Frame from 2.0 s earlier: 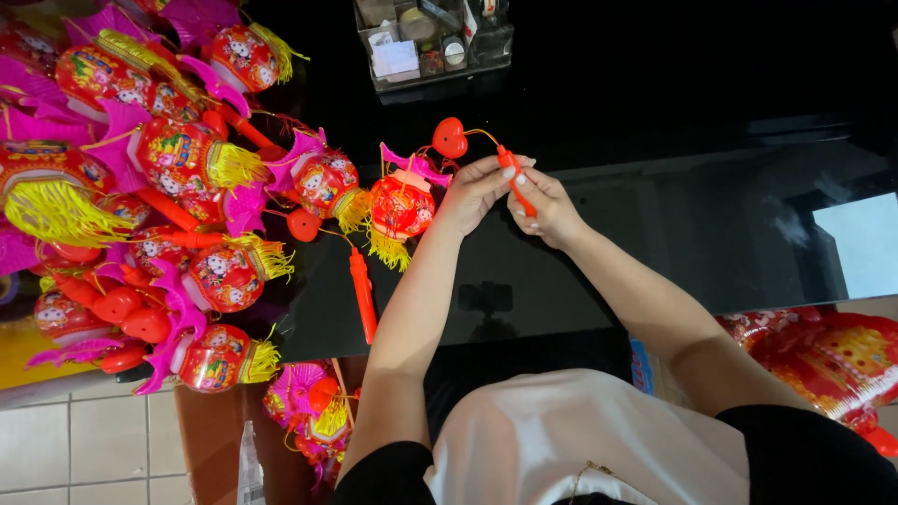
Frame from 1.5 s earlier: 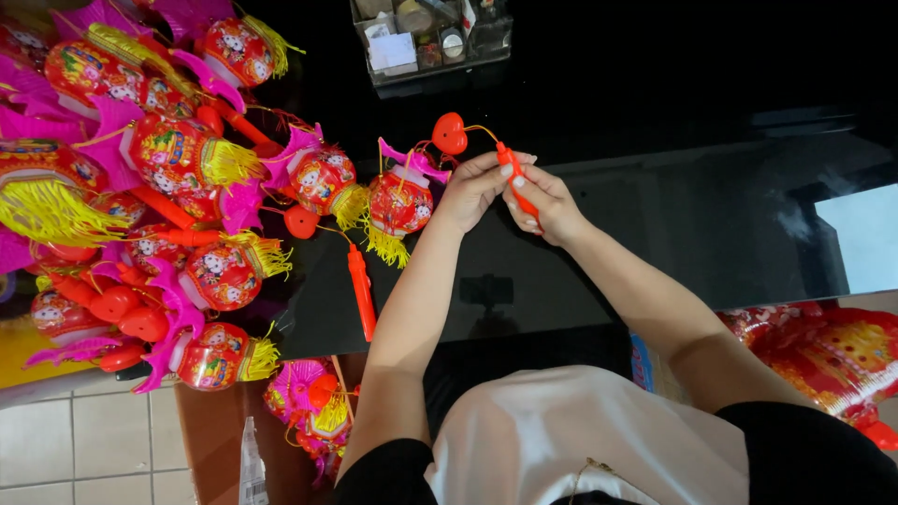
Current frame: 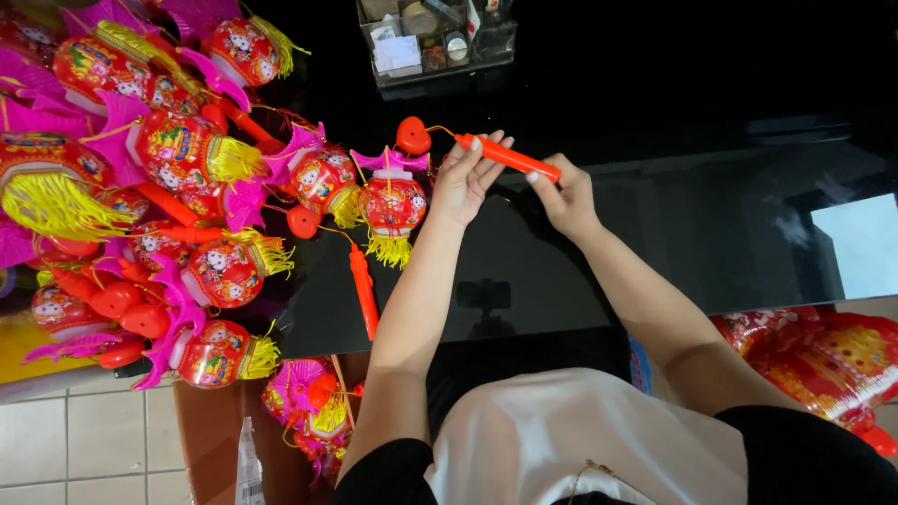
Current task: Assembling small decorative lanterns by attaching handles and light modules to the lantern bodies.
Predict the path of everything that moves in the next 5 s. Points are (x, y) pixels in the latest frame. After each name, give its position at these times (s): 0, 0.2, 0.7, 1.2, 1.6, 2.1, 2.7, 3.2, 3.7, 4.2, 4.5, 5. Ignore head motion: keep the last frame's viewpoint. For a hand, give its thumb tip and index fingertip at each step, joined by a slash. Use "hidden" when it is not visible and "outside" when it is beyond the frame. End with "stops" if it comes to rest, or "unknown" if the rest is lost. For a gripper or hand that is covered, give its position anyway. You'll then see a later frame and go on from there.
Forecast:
red tubular lantern handle: (509, 157) (505, 155) (505, 162) (505, 163) (506, 162) (497, 167) (501, 190) (487, 153) (503, 150) (500, 149) (489, 111) (524, 139)
blue and white battery: hidden hidden hidden hidden hidden hidden (471, 161) (482, 198) (486, 189) (486, 161) (486, 143) (486, 111)
blue and white battery: hidden hidden hidden hidden hidden hidden hidden hidden (479, 164) (476, 150) (474, 141) (470, 125)
left hand: (479, 143)/(486, 134) (475, 142)/(481, 135) (474, 141)/(481, 138) (473, 139)/(483, 141) (475, 140)/(484, 139) (474, 135)/(485, 145) (462, 133)/(478, 141) (483, 148)/(502, 148) (468, 145)/(485, 145) (453, 144)/(473, 148) (441, 143)/(463, 151) (451, 135)/(468, 125)
right hand: (532, 170)/(535, 180) (531, 169)/(529, 158) (524, 181)/(532, 170) (520, 179)/(524, 164) (516, 180)/(523, 166) (512, 192)/(507, 188) (500, 201)/(504, 192) (476, 131)/(494, 140) (493, 156)/(503, 141) (491, 155)/(491, 131) (482, 118)/(500, 91) (519, 129)/(515, 115)

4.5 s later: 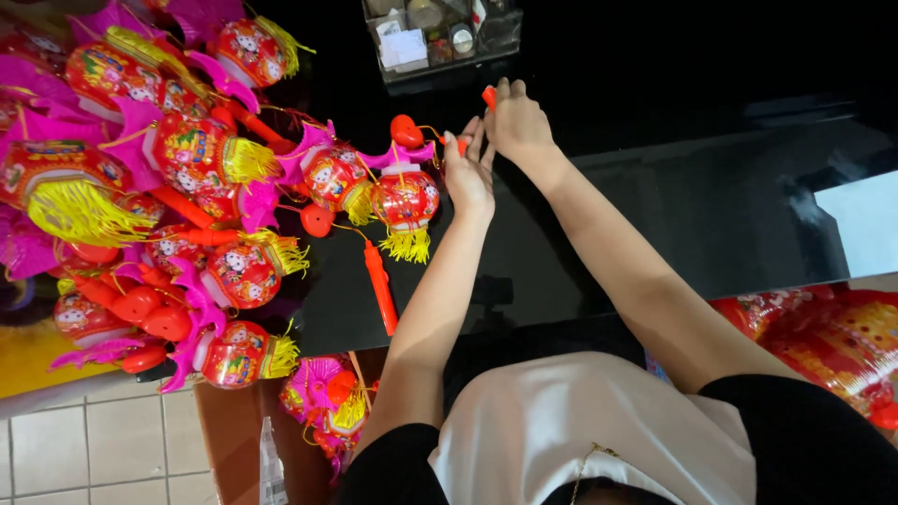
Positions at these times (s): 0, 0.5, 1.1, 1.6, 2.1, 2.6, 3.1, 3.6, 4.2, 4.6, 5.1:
red tubular lantern handle: (492, 100) (532, 125) (483, 144) (488, 149) (496, 145) stops
blue and white battery: (491, 131) (490, 100) stops
left hand: (446, 134)/(469, 141) (457, 125)/(473, 115) (444, 124)/(460, 114) (453, 125)/(462, 117) (460, 127)/(465, 111) (462, 128)/(467, 110) (461, 127)/(467, 111) (461, 127)/(467, 110) (467, 130)/(473, 113) stops
right hand: (486, 107)/(502, 79) (528, 116)/(522, 102) (504, 162)/(507, 167) (505, 166)/(505, 159) (517, 157)/(516, 167) (507, 167)/(520, 142) (508, 168)/(519, 149) (515, 162)/(521, 152) (525, 152)/(522, 161) (512, 163)/(520, 155) (508, 168)/(513, 159)

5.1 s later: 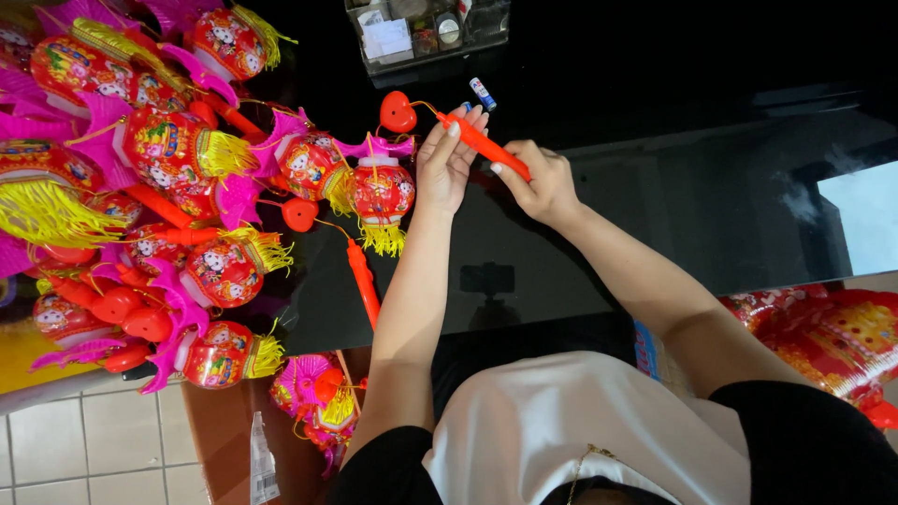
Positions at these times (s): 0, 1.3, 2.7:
red lantern with pink top, yellow tassel and heart charm: (380, 189) (396, 178) (494, 266)
red tubular lantern handle: (487, 147) (508, 126) (549, 265)
left hand: (457, 127)/(464, 109) (429, 180)/(359, 140) (491, 288)/(491, 269)
right hand: (498, 165)/(504, 156) (528, 141)/(509, 136) (537, 268)/(527, 248)

